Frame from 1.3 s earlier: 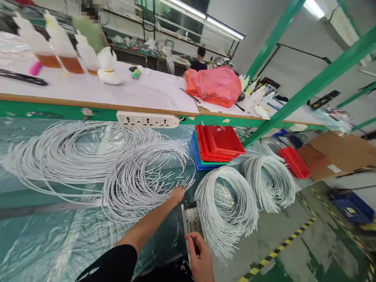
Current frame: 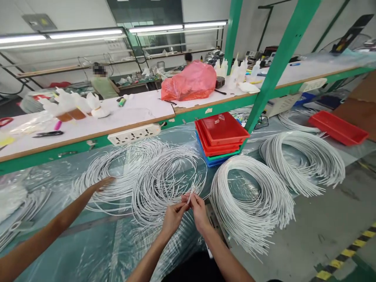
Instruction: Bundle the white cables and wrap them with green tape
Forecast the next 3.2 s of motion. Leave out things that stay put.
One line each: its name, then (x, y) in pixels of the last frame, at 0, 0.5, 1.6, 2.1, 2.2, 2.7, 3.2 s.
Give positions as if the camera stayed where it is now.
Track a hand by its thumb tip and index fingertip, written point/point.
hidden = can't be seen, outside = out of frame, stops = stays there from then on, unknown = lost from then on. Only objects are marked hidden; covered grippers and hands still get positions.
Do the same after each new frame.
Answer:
thin bunch of white cables: (189, 200) (184, 209) (253, 214) (249, 215) (248, 215) (243, 216) (212, 203)
left hand: (188, 204)/(191, 208) (181, 216)/(185, 217) (225, 206)/(227, 212) (218, 188)/(222, 191) (213, 183)/(211, 186) (203, 186)/(202, 197) (210, 205)/(211, 216)

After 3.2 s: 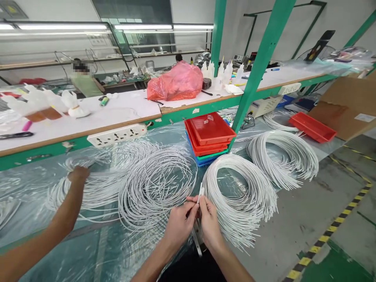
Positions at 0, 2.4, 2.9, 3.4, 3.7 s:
thin bunch of white cables: (199, 202) hidden hidden (260, 227) (224, 218)

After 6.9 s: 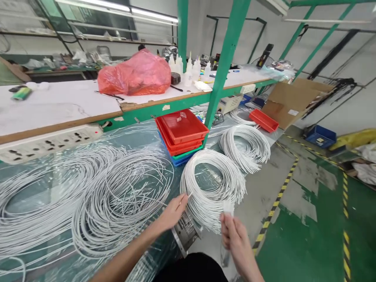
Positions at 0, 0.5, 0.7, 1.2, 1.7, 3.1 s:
thin bunch of white cables: (227, 227) (207, 213) (199, 222) (194, 230) (203, 226) (188, 231)
left hand: (187, 194)/(185, 206) (192, 229)/(192, 226) (188, 230)/(195, 230) (184, 255)/(196, 218) (186, 237)/(186, 250) (182, 228)/(184, 221)
right hand: (227, 213)/(222, 223) (197, 212)/(192, 210) (188, 224)/(183, 229) (182, 235)/(175, 236) (190, 224)/(184, 229) (186, 215)/(179, 221)

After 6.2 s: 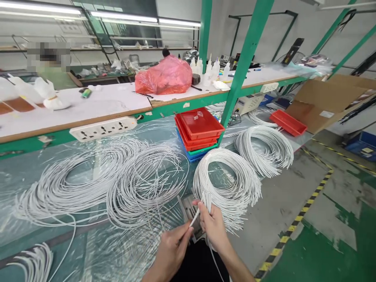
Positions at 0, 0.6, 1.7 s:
left hand: (190, 228)/(196, 228) (185, 237)/(192, 235) (199, 240)/(198, 255)
right hand: (199, 202)/(192, 205) (202, 195)/(196, 203) (210, 192)/(206, 204)

